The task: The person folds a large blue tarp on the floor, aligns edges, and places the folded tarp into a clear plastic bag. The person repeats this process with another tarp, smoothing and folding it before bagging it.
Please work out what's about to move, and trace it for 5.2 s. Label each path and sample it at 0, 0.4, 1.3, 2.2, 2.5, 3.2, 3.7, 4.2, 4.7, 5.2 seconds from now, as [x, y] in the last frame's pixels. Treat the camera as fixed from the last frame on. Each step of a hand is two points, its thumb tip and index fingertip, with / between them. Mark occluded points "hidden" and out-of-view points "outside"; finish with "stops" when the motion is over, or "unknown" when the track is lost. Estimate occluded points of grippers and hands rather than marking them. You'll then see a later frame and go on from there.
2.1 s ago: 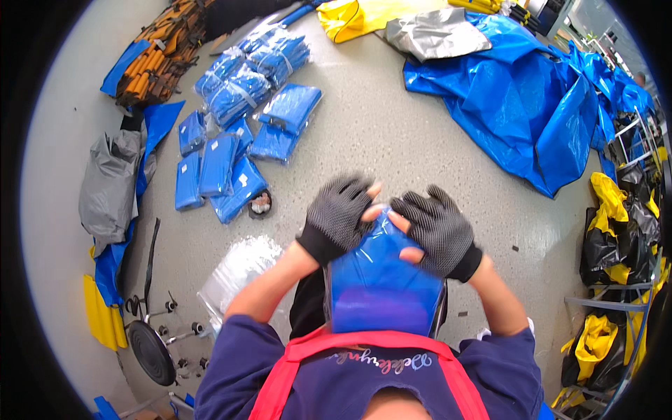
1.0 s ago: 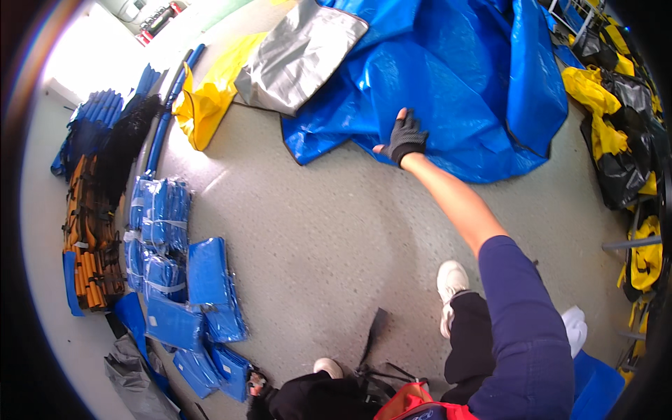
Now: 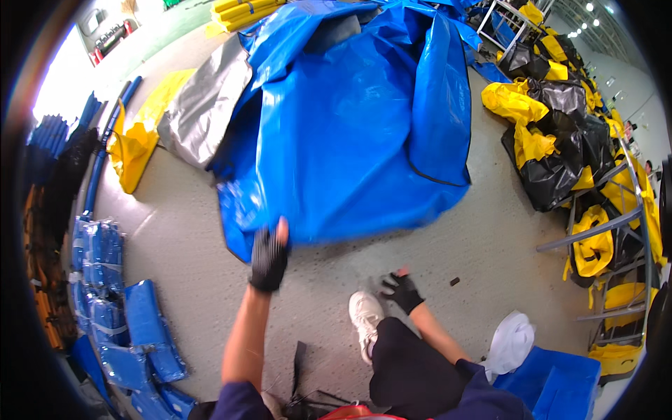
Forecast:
large blue tarp with black handles: [352, 147] [332, 250] [191, 280] [249, 296] [314, 307] [255, 409] outside [344, 364] [394, 371] [347, 375]
left hand: [282, 235]/[281, 219] [288, 364]/[262, 349] [227, 381]/[218, 377] [170, 331]/[161, 317] [221, 364]/[200, 348] unknown
right hand: [400, 268]/[386, 268] [498, 240]/[478, 211] [398, 295]/[400, 295] [410, 309]/[412, 301] [565, 263]/[562, 249] [522, 288]/[532, 278] [562, 321]/[562, 310] [533, 332]/[533, 327] [558, 362]/[561, 356] [551, 349]/[547, 346]

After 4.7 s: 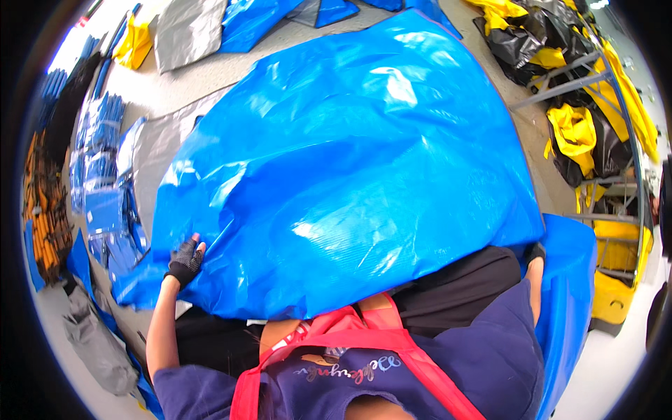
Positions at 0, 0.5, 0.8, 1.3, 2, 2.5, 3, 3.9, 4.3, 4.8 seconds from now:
large blue tarp with black handles: [352, 178] [301, 179] [333, 181] [347, 192] [301, 188] [277, 189] outside [216, 137] [280, 145] [304, 141]
left hand: [202, 242]/[193, 227] [243, 310]/[236, 280] [193, 287]/[166, 257] [202, 299]/[200, 262] [178, 278]/[159, 239] [124, 271]/[125, 265] unknown
right hand: [541, 233]/[543, 229] [530, 198]/[525, 203] [584, 186]/[576, 178] [557, 254]/[562, 222] [560, 215]/[558, 207] [600, 213]/[601, 200] unknown

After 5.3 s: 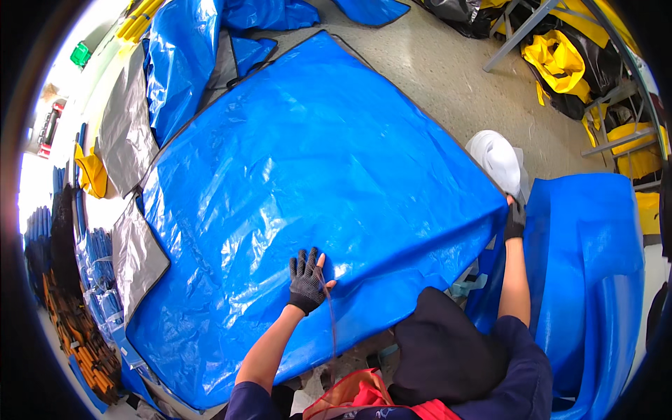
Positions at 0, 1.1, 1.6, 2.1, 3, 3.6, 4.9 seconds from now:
large blue tarp with black handles: [304, 205] [251, 249] [230, 259] [285, 249] [326, 237] [309, 282] [292, 271]
left hand: [335, 282]/[322, 255] [268, 262]/[267, 260] [157, 320]/[144, 313] [265, 378]/[261, 359] [319, 276]/[304, 253] [306, 372]/[308, 351] [250, 379]/[246, 371]
right hand: [511, 196]/[507, 196] [307, 235]/[305, 206] [314, 244]/[306, 208] [427, 202]/[429, 181] [527, 204]/[532, 206] [417, 318]/[395, 306] [449, 289]/[442, 272]

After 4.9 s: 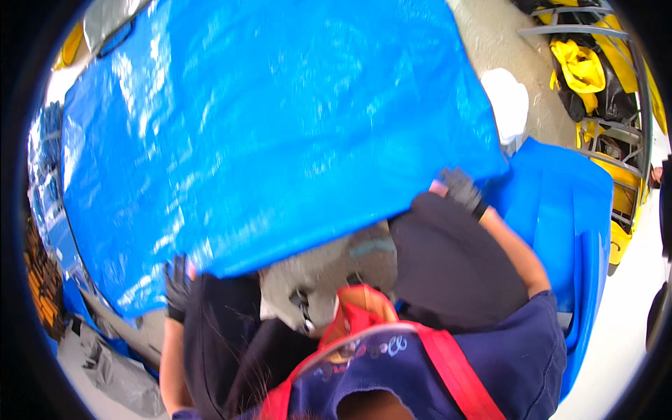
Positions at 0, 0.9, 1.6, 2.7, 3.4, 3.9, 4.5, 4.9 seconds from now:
large blue tarp with black handles: [278, 131] [265, 128] [276, 85] [282, 76] [239, 32] [237, 69] [246, 86] [264, 78]
left hand: [196, 276]/[193, 264] [171, 328]/[166, 319] [143, 99]/[140, 97] [144, 77]/[136, 86] [118, 198]/[122, 167] [165, 191]/[172, 172] [219, 111]/[227, 80] [197, 74]/[194, 57]
right hand: [438, 198]/[436, 178] [504, 212]/[508, 198] [376, 3]/outside outside [462, 50]/[466, 41] [324, 135]/[315, 85] [366, 119]/[348, 109] [361, 102]/[348, 96]

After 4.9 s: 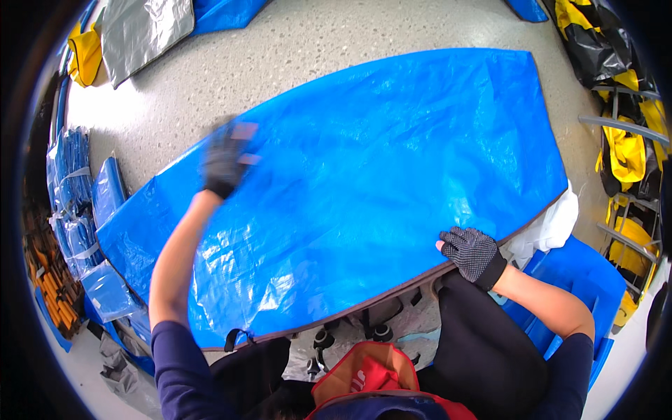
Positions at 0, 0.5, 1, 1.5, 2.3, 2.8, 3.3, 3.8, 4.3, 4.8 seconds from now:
large blue tarp with black handles: [346, 194] [333, 187] [247, 218] [280, 199] [305, 212] [317, 201] [314, 216] [396, 171] [509, 127] [509, 135]
left hand: [253, 157]/[247, 133] [314, 232]/[328, 214] [150, 315]/[151, 296] [152, 270]/[153, 272] [186, 282]/[182, 287] [187, 250]/[145, 221] [189, 239]/[179, 246] [296, 201]/[272, 173] [478, 143]/[467, 110] [517, 172]/[517, 163]
right hand: [451, 253]/[438, 242] [412, 129]/[413, 123] [435, 124]/[438, 118] [444, 117]/[455, 110] [458, 110]/[468, 104] [451, 109]/[459, 102] [448, 113]/[458, 103] [441, 124]/[445, 105] [547, 175]/[545, 172] [564, 149]/[570, 149]

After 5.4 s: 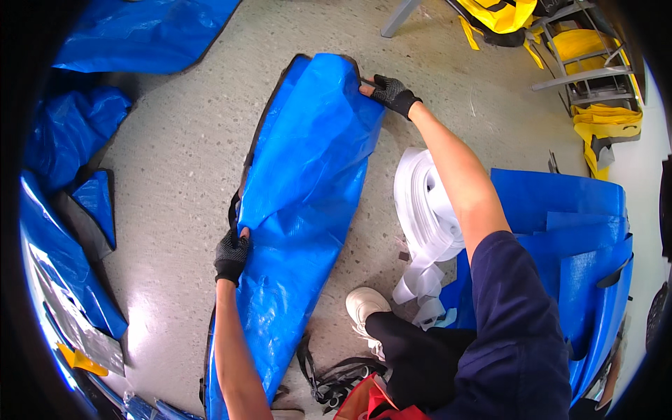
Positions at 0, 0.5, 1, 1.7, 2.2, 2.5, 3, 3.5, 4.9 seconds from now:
large blue tarp with black handles: [289, 236] [299, 230] [287, 253] [275, 311] [257, 350] [257, 363] [265, 369] [278, 325] [247, 412]
left hand: [248, 230]/[239, 221] [251, 229]/[248, 238] [307, 285]/[276, 267] [277, 314]/[253, 298] [225, 391]/[208, 392] [219, 403]/[215, 407] outside [262, 318]/[236, 307] outside
right hand: [358, 90]/[370, 80] [390, 93]/[389, 87] [374, 88]/[389, 93] [301, 241]/[273, 222] [323, 209]/[285, 191] [328, 189]/[289, 178] [317, 202]/[279, 186] [318, 258]/[304, 234] [274, 414]/[264, 414]

